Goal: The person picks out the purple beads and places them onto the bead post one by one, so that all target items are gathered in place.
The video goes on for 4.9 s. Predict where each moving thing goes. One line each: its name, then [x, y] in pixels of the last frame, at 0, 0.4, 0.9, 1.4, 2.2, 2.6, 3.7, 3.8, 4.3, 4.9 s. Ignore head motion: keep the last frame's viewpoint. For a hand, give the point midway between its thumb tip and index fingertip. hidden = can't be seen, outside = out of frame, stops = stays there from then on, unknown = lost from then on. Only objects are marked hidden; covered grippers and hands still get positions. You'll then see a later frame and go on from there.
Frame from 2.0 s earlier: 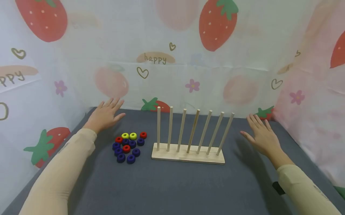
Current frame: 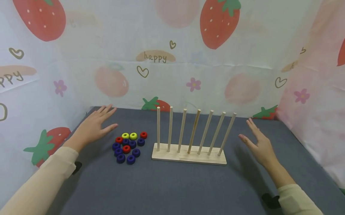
left hand: [119, 117] [117, 118] [114, 121] [116, 125] [118, 132] [118, 135] [119, 143] stops
right hand: [236, 126] [232, 127] [227, 127] [224, 129] [220, 131] [219, 132] stops

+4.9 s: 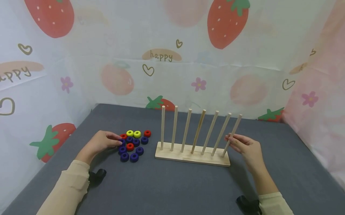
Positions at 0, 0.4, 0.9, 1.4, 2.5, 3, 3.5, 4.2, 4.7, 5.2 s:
purple bead: [122, 143] [122, 136] [128, 123] [136, 117] [148, 105] [155, 104] [160, 102] [163, 103] [163, 104] [161, 147]
left hand: [124, 139] [124, 132] [129, 122] [137, 116] [149, 105] [155, 103] [160, 102] [162, 103] stops

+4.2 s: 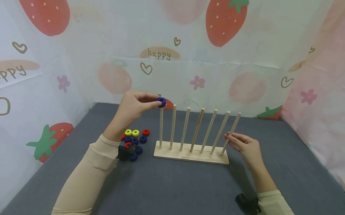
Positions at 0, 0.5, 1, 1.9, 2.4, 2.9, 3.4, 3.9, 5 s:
purple bead: [161, 102] [162, 103] [160, 147] stops
left hand: [160, 102] [161, 103] [159, 104] [141, 119] [134, 125] [127, 130] [125, 134] [123, 138] [125, 145]

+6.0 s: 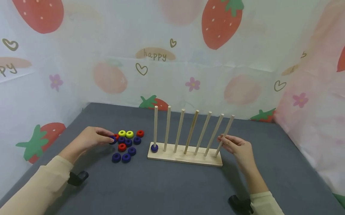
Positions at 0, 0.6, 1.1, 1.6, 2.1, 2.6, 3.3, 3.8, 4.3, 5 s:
purple bead: [112, 140] [116, 129] [120, 126] [124, 118] [131, 114] [136, 109] [141, 103] [146, 102] [150, 101] [154, 102]
left hand: [118, 136] [121, 126] [123, 122] [127, 116] [134, 112] [138, 107] [142, 102] [147, 101] [151, 100] [155, 101]

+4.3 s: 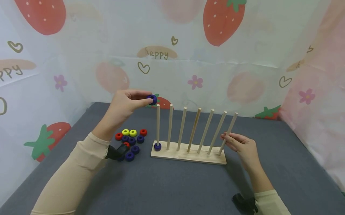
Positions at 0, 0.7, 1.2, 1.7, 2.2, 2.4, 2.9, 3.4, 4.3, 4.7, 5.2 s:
purple bead: [153, 100] [156, 100] [158, 102] [158, 142] stops
left hand: [153, 99] [156, 99] [158, 101] [154, 102] [129, 116] [125, 122] [123, 136] [123, 144] [124, 150] stops

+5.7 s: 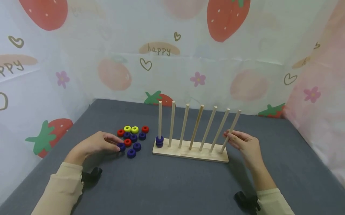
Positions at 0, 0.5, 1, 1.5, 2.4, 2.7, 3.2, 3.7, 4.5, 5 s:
purple bead: [121, 147] [123, 139] [127, 128] [134, 116] [144, 100] [147, 97] [155, 96] [159, 96] [160, 99] [160, 100]
left hand: [125, 144] [126, 135] [130, 125] [135, 114] [145, 100] [148, 98] [155, 96] [159, 97] [160, 100] [160, 101]

